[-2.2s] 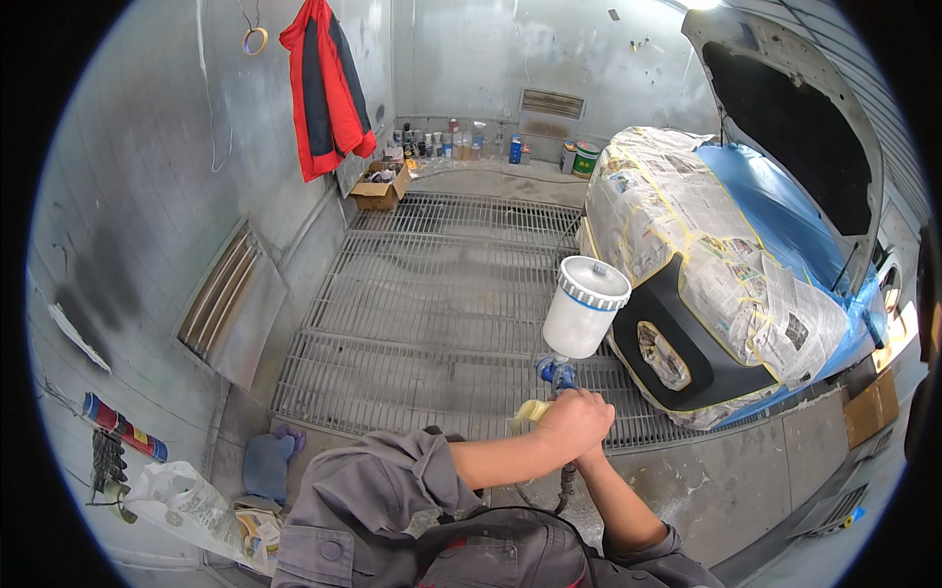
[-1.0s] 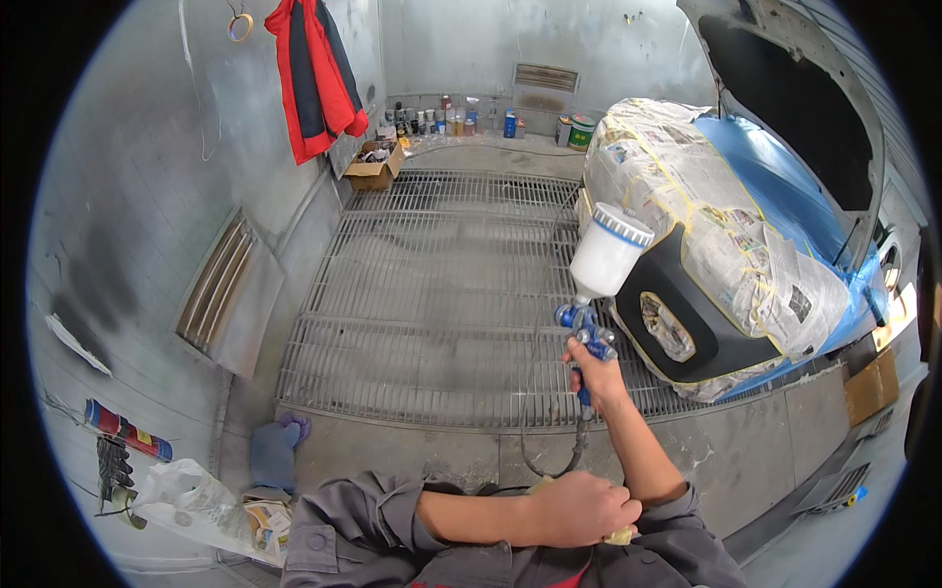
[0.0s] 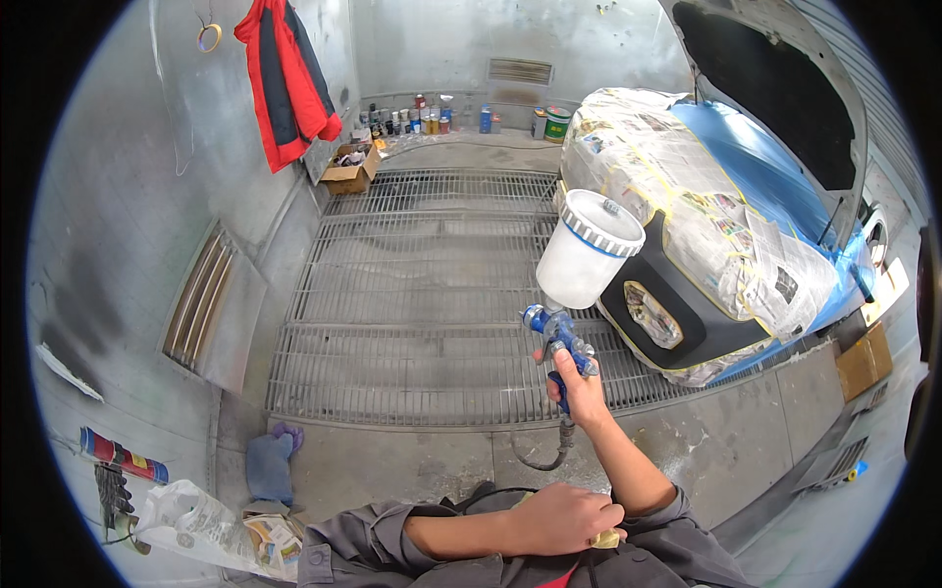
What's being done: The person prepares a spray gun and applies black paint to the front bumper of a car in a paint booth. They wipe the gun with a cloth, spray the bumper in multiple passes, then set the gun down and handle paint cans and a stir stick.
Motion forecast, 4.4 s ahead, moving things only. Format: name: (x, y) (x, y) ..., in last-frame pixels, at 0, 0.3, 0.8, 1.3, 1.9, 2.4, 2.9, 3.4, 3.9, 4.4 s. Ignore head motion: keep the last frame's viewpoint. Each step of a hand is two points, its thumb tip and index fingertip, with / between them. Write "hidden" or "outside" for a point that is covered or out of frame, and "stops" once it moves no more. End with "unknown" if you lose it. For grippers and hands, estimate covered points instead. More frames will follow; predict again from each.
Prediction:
blue spray gun with white cup: (562, 307) (564, 309) (571, 282) (573, 282) (583, 294) (781, 380) (813, 412) (798, 374) (790, 365) (798, 372)
yellow cloth: (605, 539) (606, 542) (605, 545) (605, 543) (504, 461) (524, 467) (526, 493) (580, 478) (597, 485) (622, 492)
gray air hose: (540, 467) (539, 470) (545, 465) (539, 464) (551, 462) (601, 482) (677, 498) (707, 454) (715, 450) (728, 448)
left hand: (620, 536)/(598, 521) (620, 538)/(598, 523) (621, 545)/(596, 528) (622, 541)/(596, 526) (509, 466)/(517, 457) (521, 469)/(533, 468) (529, 494)/(532, 492) (589, 483)/(585, 481) (600, 494)/(604, 493) (625, 499)/(629, 498)
right hand: (557, 350)/(546, 357) (555, 349)/(545, 355) (554, 325)/(555, 334) (554, 321)/(558, 328) (563, 338)/(566, 351) (744, 395)/(735, 391) (794, 420)/(791, 421) (782, 383)/(778, 388) (774, 379)/(771, 381) (784, 381)/(782, 379)

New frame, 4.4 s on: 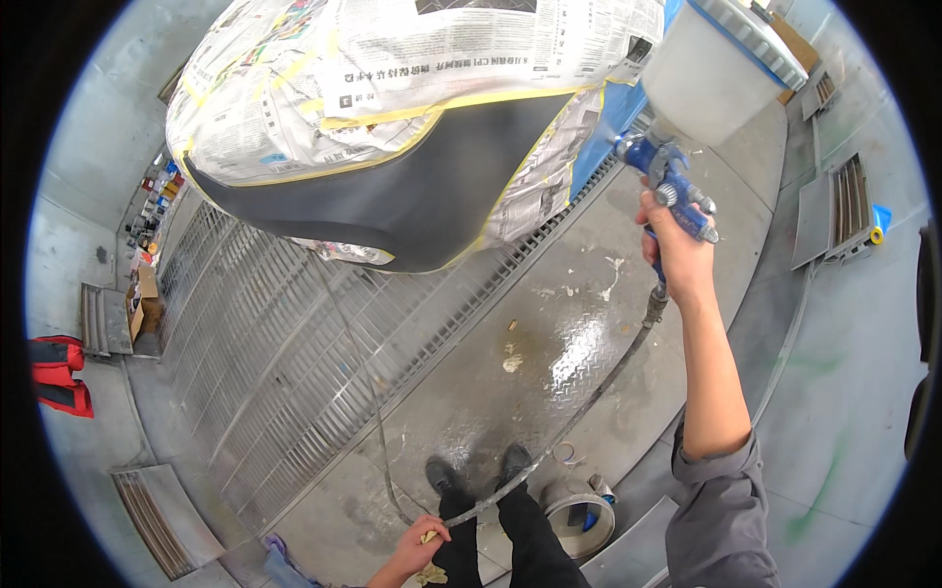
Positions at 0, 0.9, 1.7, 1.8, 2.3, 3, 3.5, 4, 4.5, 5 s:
blue spray gun with white cup: (677, 147) (534, 305) (527, 365) (516, 354) (567, 326) (356, 338) (305, 328) (399, 380) (385, 394) (300, 375)
yellow cloth: (428, 538) (433, 547) (427, 539) (427, 540) (393, 507) (265, 472) (244, 460) (260, 461) (240, 454) (235, 437)
gray air hose: (559, 437) (512, 476) (479, 482) (483, 480) (439, 443) (296, 429) (263, 408) (303, 427) (283, 419) (245, 418)
left hand: (443, 540)/(446, 538) (442, 549)/(447, 547) (435, 536)/(440, 538) (435, 538)/(440, 538) (398, 505)/(401, 500) (268, 472)/(270, 468) (246, 460)/(249, 455) (262, 463)/(265, 458) (242, 452)/(245, 450) (236, 440)/(241, 435)
right hand: (644, 196)/(641, 187) (507, 358)/(511, 342) (507, 372)/(512, 353) (498, 379)/(503, 355) (535, 336)/(540, 335) (342, 354)/(348, 354) (294, 341)/(298, 340) (378, 386)/(383, 384) (358, 387)/(360, 384) (296, 371)/(307, 358)

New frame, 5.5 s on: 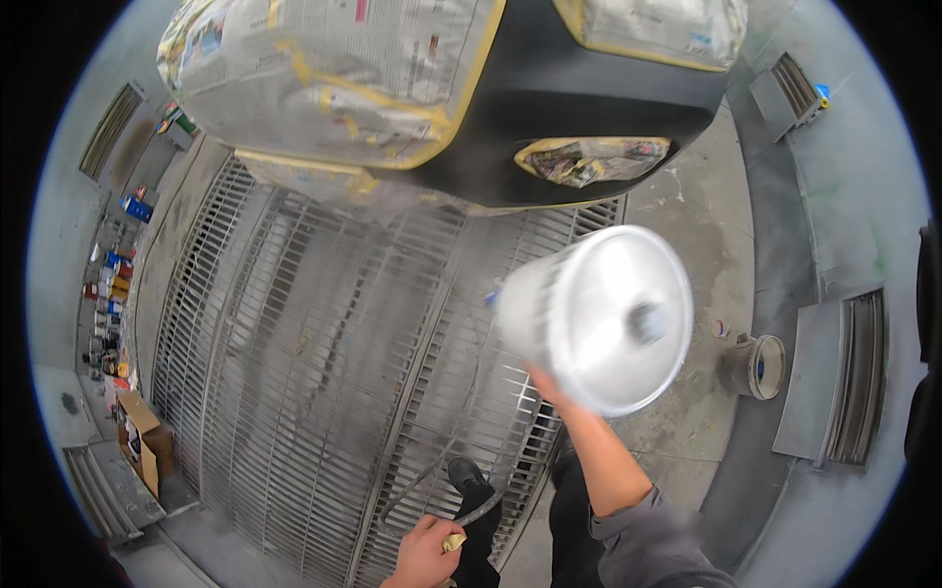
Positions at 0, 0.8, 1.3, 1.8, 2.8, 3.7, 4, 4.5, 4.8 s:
blue spray gun with white cup: (559, 316) (808, 220) (602, 102) (807, 105) outside (408, 231) (404, 307) (415, 311) (420, 305)
yellow cloth: (453, 542) (512, 560) outside outside (388, 573) (218, 475) (192, 457) (219, 382) (234, 362)
gray air hose: (508, 482) (693, 466) (673, 567) (817, 446) (787, 511) (297, 505) (270, 443) (280, 365) (283, 344)
left hand: (460, 541)/(461, 533) (520, 561)/(526, 555) outside outside/(605, 587) (405, 586)/(416, 571) (226, 482)/(231, 481) (196, 460)/(201, 460) (223, 383)/(228, 382) (237, 366)/(241, 365)
right hand: (530, 345)/(524, 331) (773, 254)/(775, 264) (646, 199)/(641, 195) (801, 147)/(804, 168) (744, 34)/(748, 56) (411, 283)/(432, 262) (369, 331)/(372, 331) (386, 309)/(389, 304) (395, 297)/(391, 300)

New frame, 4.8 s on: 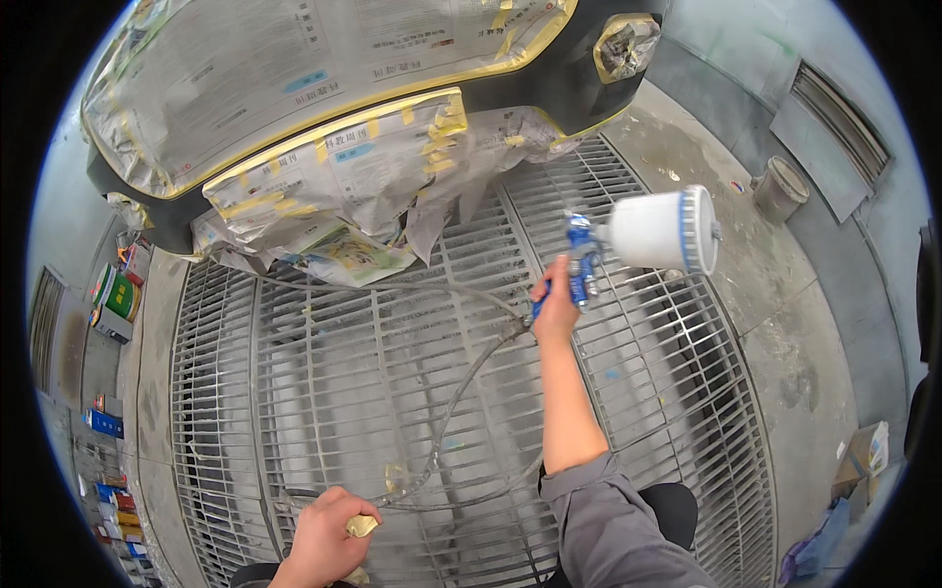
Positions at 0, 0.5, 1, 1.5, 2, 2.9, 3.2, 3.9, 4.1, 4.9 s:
blue spray gun with white cup: (603, 243) (551, 182) (336, 145) (129, 318) (74, 181) hidden hidden hidden hidden (75, 248)
yellow cloth: (361, 525) (391, 531) (320, 535) (266, 501) (105, 499) hidden hidden hidden (51, 392) (135, 388)
gray air hose: (442, 434) (490, 463) (355, 514) (230, 490) hidden hidden hidden hidden hidden (104, 380)
left hand: (370, 529)/(379, 522) (392, 537)/(401, 524) (317, 542)/(324, 535) (265, 509)/(274, 507) (102, 500)/(112, 498) unknown
right hand: (564, 260)/(555, 273) (528, 229)/(533, 231) (320, 225)/(336, 232) (148, 348)/(139, 315) (64, 269)/(78, 266) unknown

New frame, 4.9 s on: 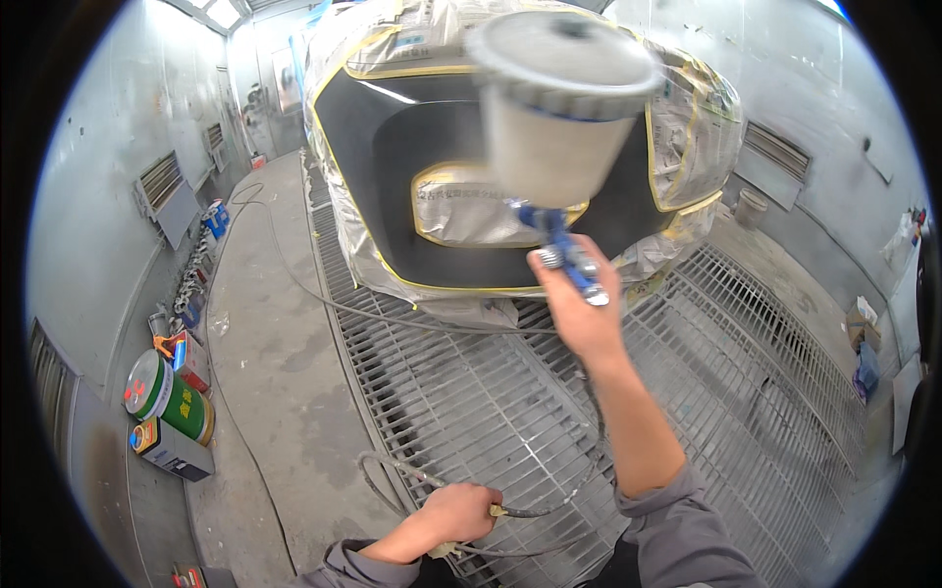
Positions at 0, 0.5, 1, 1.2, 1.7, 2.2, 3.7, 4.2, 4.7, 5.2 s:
blue spray gun with white cup: (551, 206) (590, 263) (744, 278) (741, 296) (644, 377) (646, 367) (685, 319) (459, 352) (559, 202) (511, 38)
yellow cloth: (495, 510) (497, 519) (548, 509) (553, 505) (560, 549) (525, 553) (488, 535) (485, 528) (363, 557) hidden
gray air hose: (589, 473) (595, 481) (656, 470) (654, 452) (608, 487) (550, 488) (557, 489) (539, 503) (458, 508) hidden
left hand: (487, 518)/(494, 511) (500, 525)/(498, 517) (548, 517)/(548, 509) (552, 511)/(552, 502) (558, 552)/(561, 541) (515, 558)/(516, 547) (479, 540)/(488, 530) (480, 535)/(487, 524) (363, 561)/(367, 551) unknown
right hand: (538, 260)/(545, 251) (570, 307)/(573, 307) (717, 302)/(715, 316) (715, 312)/(712, 324) (624, 395)/(626, 394) (610, 387)/(609, 391) (647, 338)/(647, 350) (495, 371)/(489, 352) (490, 235)/(498, 208) (426, 59)/(446, 96)

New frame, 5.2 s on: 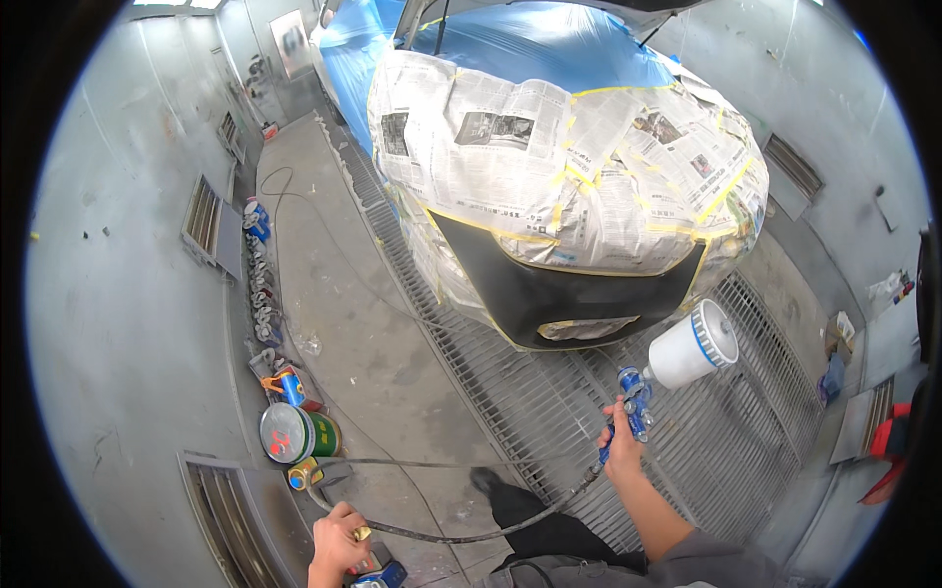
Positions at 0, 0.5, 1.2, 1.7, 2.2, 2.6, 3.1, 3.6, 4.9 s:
blue spray gun with white cup: (648, 376) (562, 338) (407, 293) (406, 300) (465, 402) (432, 384) (478, 411) (443, 394) (429, 400)
yellow cloth: (361, 534) (289, 430) (277, 393) (286, 407) (303, 415) (324, 427) (333, 431) (326, 419) (321, 422)
gray air hose: (493, 535) (394, 447) (312, 394) (324, 389) (353, 418) (364, 419) (383, 426) (374, 419) (364, 422)
left hand: (365, 533)/(363, 532) (288, 428)/(290, 425) (278, 394)/(279, 395) (287, 407)/(287, 408) (304, 416)/(304, 416) (324, 429)/(324, 428) (334, 435)/(334, 434) (329, 423)/(331, 423) (324, 426)/(324, 425)
right hand: (621, 404)/(619, 399) (525, 355)/(533, 354) (386, 300)/(394, 305) (385, 308)/(388, 315) (442, 390)/(441, 397) (414, 371)/(424, 371) (460, 402)/(461, 406) (428, 390)/(446, 383) (421, 390)/(425, 390)

